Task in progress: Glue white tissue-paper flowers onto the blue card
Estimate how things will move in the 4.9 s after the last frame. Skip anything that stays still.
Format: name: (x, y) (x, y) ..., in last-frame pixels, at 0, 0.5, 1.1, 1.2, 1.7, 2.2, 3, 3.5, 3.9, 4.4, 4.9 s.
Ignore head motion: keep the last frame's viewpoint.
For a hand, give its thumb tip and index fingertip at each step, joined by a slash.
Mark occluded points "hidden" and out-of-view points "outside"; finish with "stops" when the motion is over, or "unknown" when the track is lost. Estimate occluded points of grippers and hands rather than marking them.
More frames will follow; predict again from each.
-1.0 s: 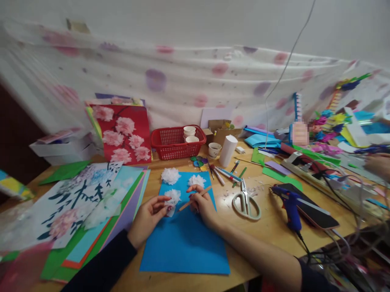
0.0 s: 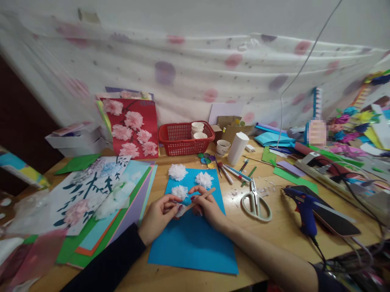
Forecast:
wooden pencil: (198, 201) (200, 200) (202, 195) (204, 194) (200, 200) (201, 198) (200, 193) (199, 195) (197, 197) (202, 196) (198, 198)
small white tissue-paper petal: (181, 211) (180, 212) (180, 207) (181, 207) (181, 216) (176, 207) (178, 200) (179, 199) (175, 198) (178, 198) (178, 199)
left hand: (184, 207)/(181, 203) (183, 210)/(182, 202) (184, 207)/(180, 198) (184, 205)/(179, 197) (187, 215)/(187, 205) (180, 209)/(178, 199) (177, 201)/(176, 190) (175, 196)/(177, 186) (170, 198)/(175, 188) (175, 198)/(176, 199) (176, 197)/(178, 199)
right hand: (192, 198)/(190, 194) (194, 196)/(192, 192) (199, 191)/(199, 188) (202, 189)/(203, 185) (196, 196)/(194, 192) (198, 193)/(196, 190) (196, 189)/(193, 187) (194, 190)/(192, 190) (190, 193)/(188, 192) (196, 190)/(194, 189) (190, 192)/(190, 192)

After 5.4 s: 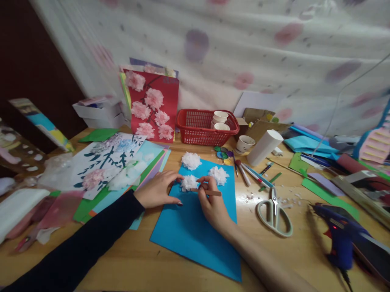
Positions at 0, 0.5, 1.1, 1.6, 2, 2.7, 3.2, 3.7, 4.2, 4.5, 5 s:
wooden pencil: (207, 192) (214, 189) (219, 187) (220, 188) (221, 191) (222, 187) (225, 187) (222, 189) (220, 188) (222, 188) (220, 191)
small white tissue-paper petal: hidden hidden hidden (163, 170) (194, 190) (195, 186) (195, 185) (195, 189) (196, 189) (198, 192) (198, 199)
left hand: (181, 202)/(185, 182) (178, 212)/(185, 182) (124, 157)/(122, 158) (162, 168)/(158, 168) (190, 187)/(191, 186) (196, 195)/(195, 183) (195, 190)/(193, 180) (192, 190)/(193, 181) (196, 194)/(198, 189) (195, 195)/(195, 191) (197, 201)/(197, 191)
right hand: (198, 186)/(198, 184) (209, 183)/(210, 179) (212, 181)/(214, 178) (213, 181)/(214, 178) (216, 183)/(214, 182) (217, 180)/(218, 179) (218, 179)/(220, 179) (216, 184)/(217, 180) (216, 182)/(216, 180) (220, 182)/(222, 180) (218, 187)/(217, 183)

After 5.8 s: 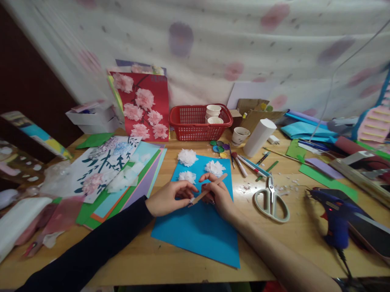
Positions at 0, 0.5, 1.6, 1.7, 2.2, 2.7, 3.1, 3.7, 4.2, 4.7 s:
wooden pencil: (209, 190) (210, 190) (206, 188) (205, 188) (205, 191) (207, 182) (211, 177) (212, 179) (211, 183) (212, 182)
small white tissue-paper petal: (191, 201) (190, 199) (186, 184) (185, 184) hidden hidden hidden hidden hidden hidden
left hand: (192, 203)/(196, 193) (191, 197)/(188, 188) (183, 183)/(186, 180) (184, 183)/(186, 180) (178, 203)/(183, 170) (179, 204)/(184, 170) (149, 158)/(151, 150) (145, 156)/(143, 144) (180, 178)/(177, 161) (182, 184)/(181, 166)
right hand: (204, 187)/(201, 181) (204, 186)/(202, 182) (197, 182)/(197, 182) (197, 182)/(196, 181) (195, 186)/(193, 184) (198, 178)/(198, 176) (209, 172)/(210, 170) (208, 174)/(210, 172) (205, 177)/(205, 175) (206, 178)/(207, 176)

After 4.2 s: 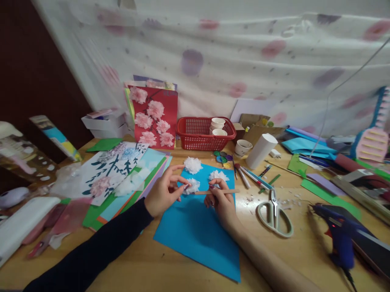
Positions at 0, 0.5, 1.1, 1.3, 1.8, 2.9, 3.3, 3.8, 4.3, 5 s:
wooden pencil: (216, 192) (217, 191) (217, 191) (217, 192) (214, 194) (207, 194) (205, 197) (202, 196) (201, 197) (217, 190)
small white tissue-paper petal: (186, 189) (192, 192) (191, 193) (191, 195) (192, 202) (184, 189) (184, 190) (185, 189) hidden hidden
left hand: (187, 186)/(184, 168) (188, 191)/(187, 174) (190, 192)/(188, 177) (192, 196)/(192, 180) (195, 208)/(195, 184) (182, 189)/(182, 174) (182, 188)/(183, 173) (182, 187)/(184, 173) (179, 197)/(184, 174) (140, 156)/(140, 152)
right hand: (210, 185)/(211, 184) (212, 186)/(213, 185) (212, 187)/(213, 185) (211, 188)/(213, 186) (209, 189)/(209, 187) (200, 188)/(198, 190) (196, 191)/(194, 190) (193, 192)/(192, 188) (193, 191)/(191, 187) (213, 184)/(215, 181)

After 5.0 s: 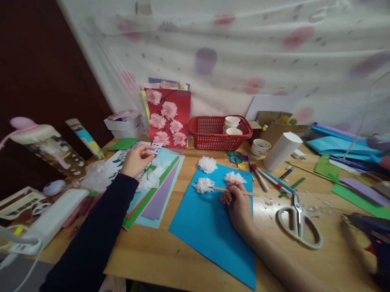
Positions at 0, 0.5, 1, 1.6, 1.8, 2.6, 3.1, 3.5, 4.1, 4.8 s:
wooden pencil: (232, 191) (232, 192) (231, 191) (226, 195) (226, 195) (228, 196) (228, 195) (229, 195) (220, 196) (216, 198)
small white tissue-paper petal: hidden hidden hidden (199, 198) (201, 197) (202, 200) (203, 201) (201, 199) (192, 188) (197, 188)
left hand: (155, 155)/(155, 151) (164, 161)/(164, 162) (170, 160)/(168, 162) (197, 196)/(202, 194) (199, 197)/(204, 190) (204, 203)/(204, 185) (207, 209)/(207, 189) (203, 202)/(202, 187) (192, 188)/(193, 175) (195, 188)/(196, 176)
right hand: (228, 185)/(229, 182) (226, 185)/(227, 183) (225, 185)/(226, 183) (219, 189)/(219, 190) (221, 189)/(220, 189) (223, 191)/(222, 188) (219, 189)/(219, 190) (223, 189)/(223, 188) (212, 189)/(211, 190) (205, 194)/(205, 191)

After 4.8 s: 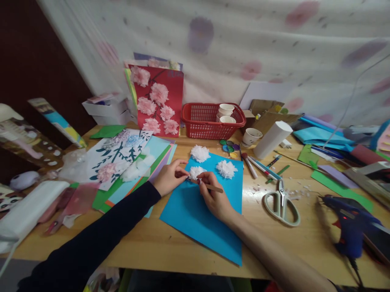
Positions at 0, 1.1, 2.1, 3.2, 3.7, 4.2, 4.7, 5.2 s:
wooden pencil: (208, 186) (208, 184) (191, 164) (227, 180) stops
small white tissue-paper petal: hidden hidden hidden hidden (149, 166) (187, 174) (196, 181) (200, 184)
left hand: (187, 177)/(188, 165) (188, 196)/(192, 167) (187, 195)/(193, 167) (140, 170)/(139, 168) (148, 169)/(151, 166) (189, 178)/(185, 168) (198, 179)/(198, 177) (205, 187)/(206, 182)
right hand: (197, 182)/(197, 180) (199, 178)/(199, 176) (189, 168)/(189, 164) (220, 178)/(222, 174) (222, 178)/(223, 174) (225, 180)/(225, 176) (224, 181)/(225, 176) (220, 181)/(220, 176)

